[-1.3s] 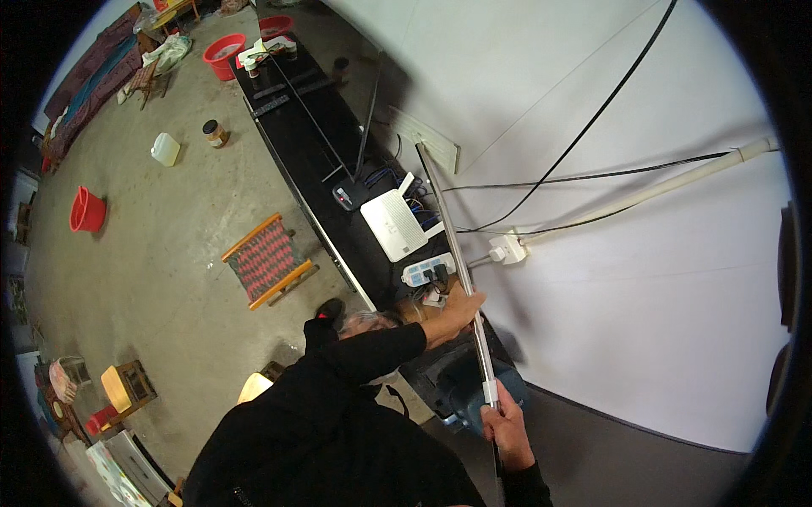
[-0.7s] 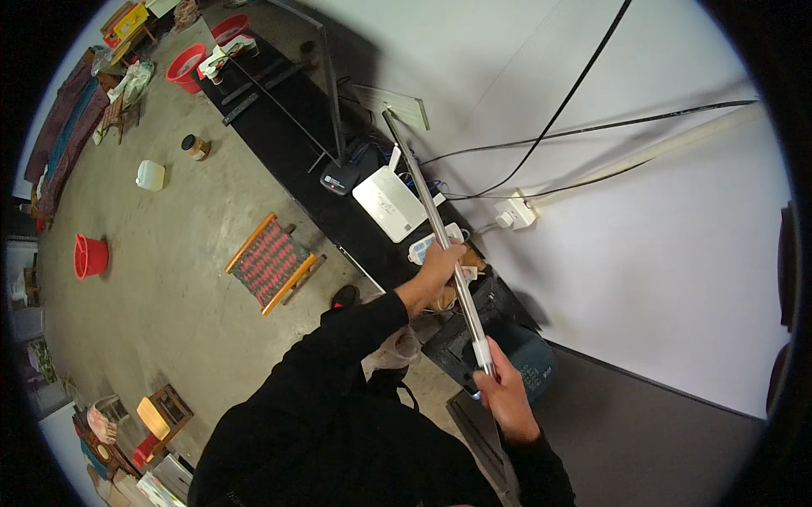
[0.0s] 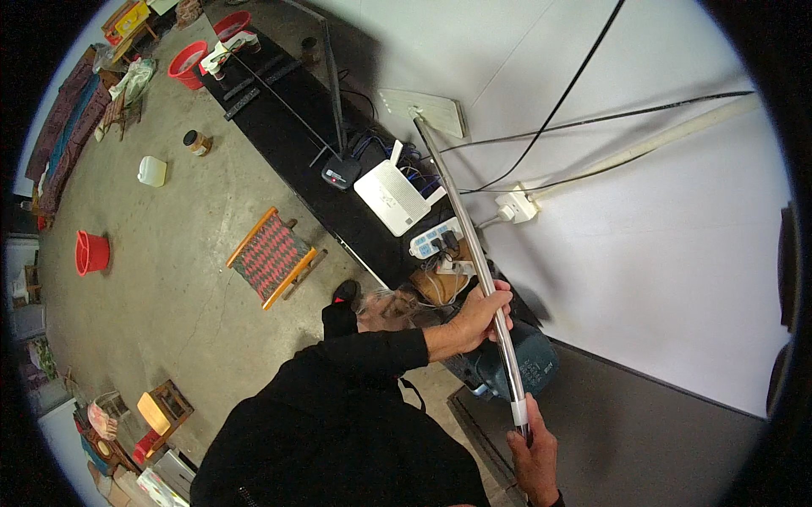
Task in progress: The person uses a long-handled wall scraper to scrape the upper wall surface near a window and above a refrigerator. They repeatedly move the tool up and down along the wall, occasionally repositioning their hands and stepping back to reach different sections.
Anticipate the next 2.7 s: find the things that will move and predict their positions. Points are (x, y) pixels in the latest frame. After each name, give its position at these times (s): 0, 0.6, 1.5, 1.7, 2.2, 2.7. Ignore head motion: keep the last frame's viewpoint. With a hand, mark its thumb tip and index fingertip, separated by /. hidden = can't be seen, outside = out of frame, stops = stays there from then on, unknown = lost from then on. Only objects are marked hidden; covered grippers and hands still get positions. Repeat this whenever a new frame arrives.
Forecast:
long-handled metal wall scraper: (477, 253) (452, 225) (412, 194) (402, 183) (381, 148) (377, 120)
left hand: (509, 293)/(505, 291) (483, 248)/(479, 249) (434, 212)/(434, 214) (422, 196)/(421, 200) (397, 153)/(392, 161) (407, 137)/(401, 136)
right hand: (514, 435)/(531, 395) (500, 367)/(512, 330) (448, 337)/(461, 303) (436, 317)/(449, 284) (416, 260)/(426, 226) (427, 276)/(440, 234)

